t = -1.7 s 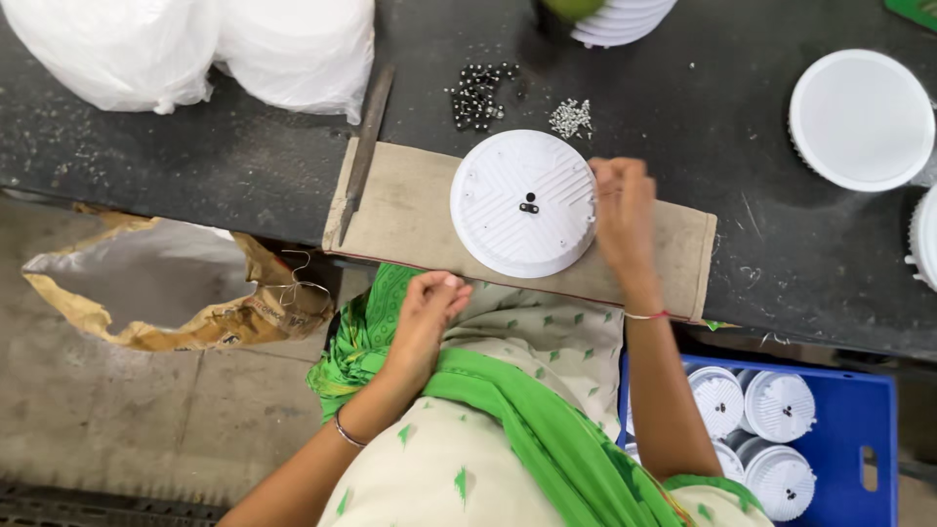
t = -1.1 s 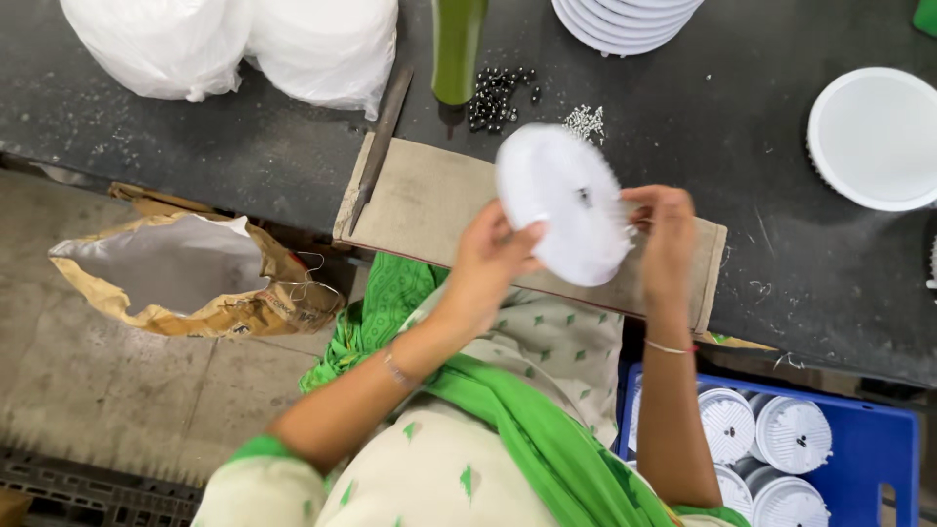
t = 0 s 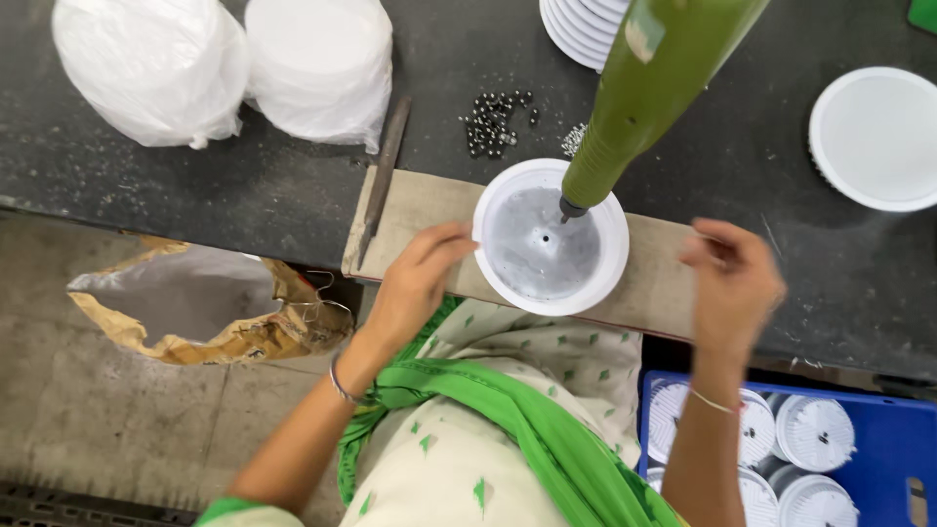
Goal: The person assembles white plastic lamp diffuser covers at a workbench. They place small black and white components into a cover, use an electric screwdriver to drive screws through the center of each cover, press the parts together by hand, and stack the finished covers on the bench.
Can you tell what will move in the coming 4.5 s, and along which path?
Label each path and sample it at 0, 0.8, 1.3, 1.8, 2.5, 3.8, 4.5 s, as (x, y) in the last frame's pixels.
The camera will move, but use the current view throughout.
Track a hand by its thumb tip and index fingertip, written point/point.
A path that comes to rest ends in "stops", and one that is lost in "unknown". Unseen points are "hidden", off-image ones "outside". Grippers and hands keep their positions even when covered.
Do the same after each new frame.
white ribbed round lamp housing: (550, 237) (537, 214) stops
clear plastic bag of white discs: (319, 64) (319, 64) (319, 64) (319, 64) (319, 64) (319, 64) (297, 15)
left hand: (450, 265)/(469, 247) (510, 442)/(519, 437) outside unknown
right hand: (694, 243)/(705, 226) (664, 278)/(648, 284) (612, 262)/(602, 275) (602, 279)/(593, 296) (607, 263)/(595, 279) (683, 443)/(630, 386) (553, 333)/(524, 292)

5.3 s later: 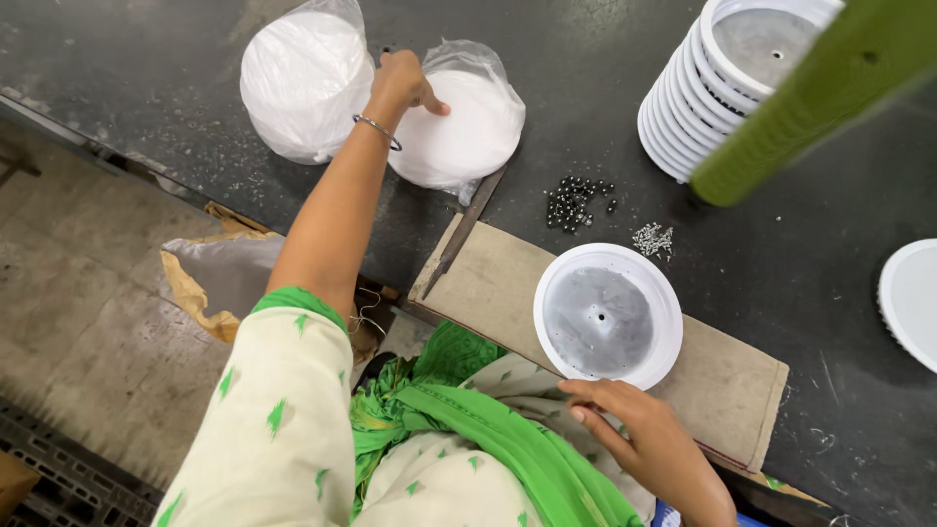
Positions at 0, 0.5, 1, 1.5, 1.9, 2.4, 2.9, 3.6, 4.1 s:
white diffuser disc: hidden (473, 134) (473, 134) (473, 134) (480, 130) (448, 95) (417, 140) (483, 294) (583, 356)
clear plastic bag of white discs: (455, 117) (463, 123) (456, 132) (461, 135) (461, 125) stops
left hand: (454, 115)/(412, 87) (453, 123)/(423, 109) (476, 190)/(452, 98) (454, 188)/(454, 128) (455, 136)/(426, 107) (399, 97)/(400, 84) (372, 172)/(372, 160) (402, 289)/(415, 275) (489, 324)/(516, 314)
right hand: (577, 414)/(565, 388) (557, 416)/(545, 392) (550, 421)/(538, 396) (543, 419)/(531, 395) (540, 420)/(528, 397) (546, 419)/(534, 395) (530, 412)/(519, 392) (559, 347)/(577, 297) (660, 397)/(664, 375)

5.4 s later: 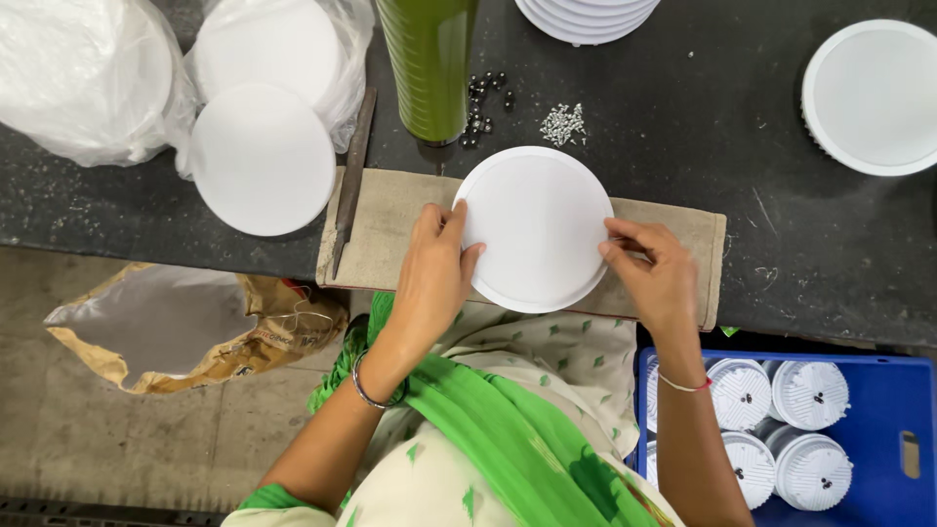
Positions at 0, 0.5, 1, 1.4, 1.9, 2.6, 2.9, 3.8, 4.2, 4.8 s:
white ribbed round lamp housing: (533, 231) (535, 233) (509, 293) (494, 314) (499, 299) (494, 287) (495, 263) (502, 297) (495, 291) (493, 288)
white diffuser disc: (533, 228) (535, 230) (508, 291) hidden hidden hidden hidden hidden hidden hidden
left hand: (480, 248)/(461, 201) (467, 217)/(457, 179) (470, 288)/(431, 258) (446, 333)/(443, 306) (439, 317)/(480, 297) (434, 295)/(469, 273) (439, 275)/(465, 240) (480, 319)/(503, 302) (484, 319)/(496, 299) (476, 315)/(498, 300)
right hand: (605, 247)/(609, 220) (618, 247)/(619, 218) (579, 327)/(593, 291) (568, 312)/(555, 279) (604, 310)/(579, 264) (513, 182)/(522, 175) (600, 220)/(599, 191) (560, 306)/(541, 281) (540, 309)/(536, 279) (538, 309)/(537, 276)

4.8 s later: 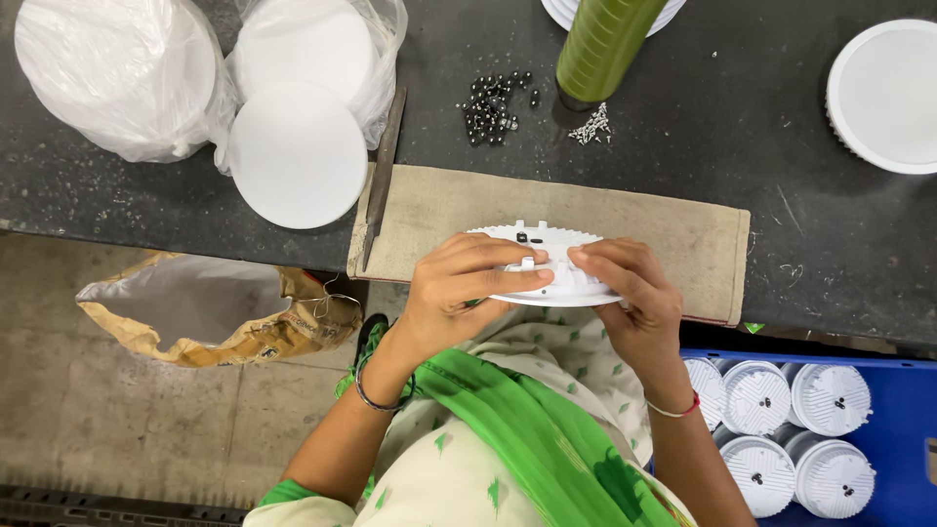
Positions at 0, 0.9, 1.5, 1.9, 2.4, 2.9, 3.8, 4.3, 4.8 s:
white ribbed round lamp housing: (539, 263) (544, 190) (583, 253) (576, 254) (561, 260) (556, 263) (544, 256) (542, 253) (535, 258)
small silver screw: hidden hidden hidden hidden (602, 234) (571, 269) (563, 260) (562, 252) (560, 263)
left hand: (517, 294)/(543, 276) (523, 210)/(521, 179) (560, 270)/(584, 244) (551, 272)/(575, 249) (539, 280)/(555, 238) (546, 282)/(555, 230) (539, 273)/(550, 227) (539, 270)/(540, 234) (538, 275)/(541, 238)
right hand: (575, 292)/(579, 256) (531, 235)/(646, 179) (652, 179)/(651, 166) (603, 139)/(611, 137) (622, 221)/(614, 211) (586, 280)/(572, 262) (590, 266)/(566, 247) (595, 262)/(571, 244) (590, 270)/(564, 256)

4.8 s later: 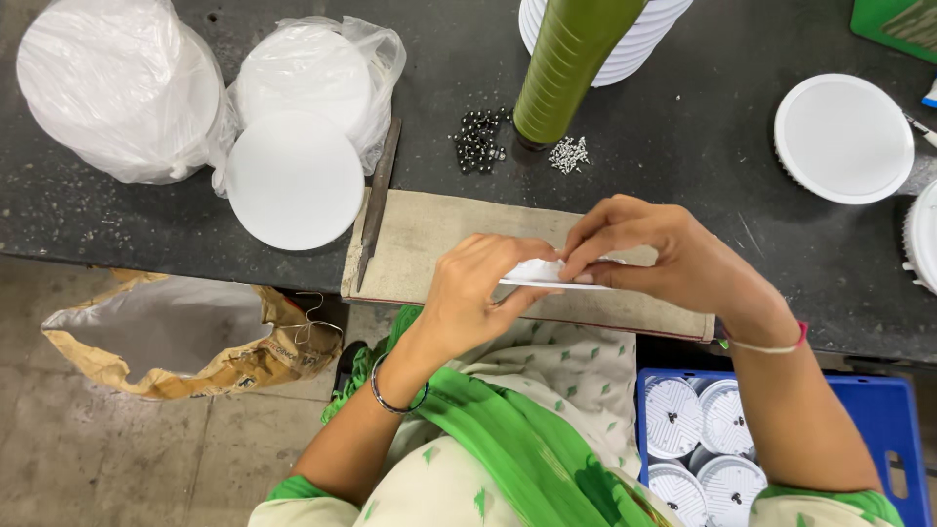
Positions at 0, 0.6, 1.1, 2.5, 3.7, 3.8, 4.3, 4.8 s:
white ribbed round lamp housing: (540, 272) (554, 262) (561, 263) (553, 246) (551, 278) (563, 276) (522, 305) (535, 302)
green electric screwdriver: (571, 70) (594, 55) (805, 170) (827, 142) (594, 88) stops
left hand: (543, 289)/(546, 254) (547, 279)/(540, 248) (544, 280)/(552, 253) (558, 268)/(553, 210) (503, 295)/(494, 260) (505, 295)/(487, 254) (515, 328)/(518, 277) (504, 320)/(529, 307)
right hand: (591, 283)/(568, 269) (532, 94)/(561, 19) (766, 149)/(735, 200) (689, 142)/(701, 187) (597, 300)/(601, 236) (576, 294)/(593, 237) (541, 317)/(563, 250) (629, 315)/(656, 250)

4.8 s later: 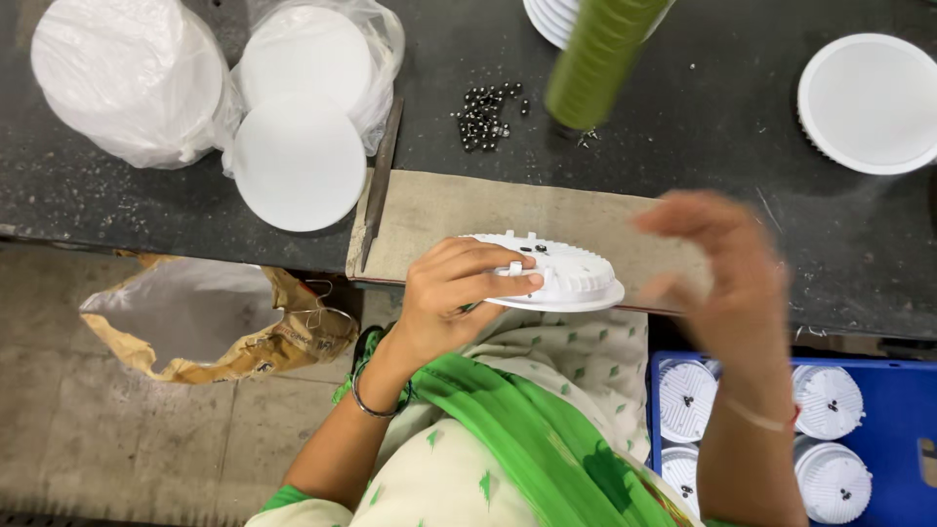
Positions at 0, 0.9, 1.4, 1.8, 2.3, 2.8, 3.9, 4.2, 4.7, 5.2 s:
white ribbed round lamp housing: (539, 274) (564, 267) (550, 267) (544, 269) (555, 260) (560, 257) (558, 227) (569, 236) (583, 250) (828, 166)
green electric screwdriver: (600, 62) (600, 62) (600, 62) (600, 62) (725, 59) (831, 144) (846, 147) (874, 73) (565, 8) (565, 8)
left hand: (509, 293)/(533, 278) (519, 286)/(562, 266) (534, 286)/(545, 246) (536, 283)/(542, 239) (540, 274)/(543, 237) (536, 273)/(554, 246) (558, 246)/(560, 179) (560, 255)/(561, 194) (551, 281)/(596, 275) (564, 277)/(575, 206)
right hand: (635, 286)/(663, 220) (598, 137)/(601, 130) (589, 278)/(578, 260) (584, 286)/(567, 268) (632, 83)/(656, 75) (762, 120)/(748, 170) (704, 124)/(732, 135) (744, 55)/(759, 83) (657, 196)/(636, 185) (864, 205)/(868, 195)

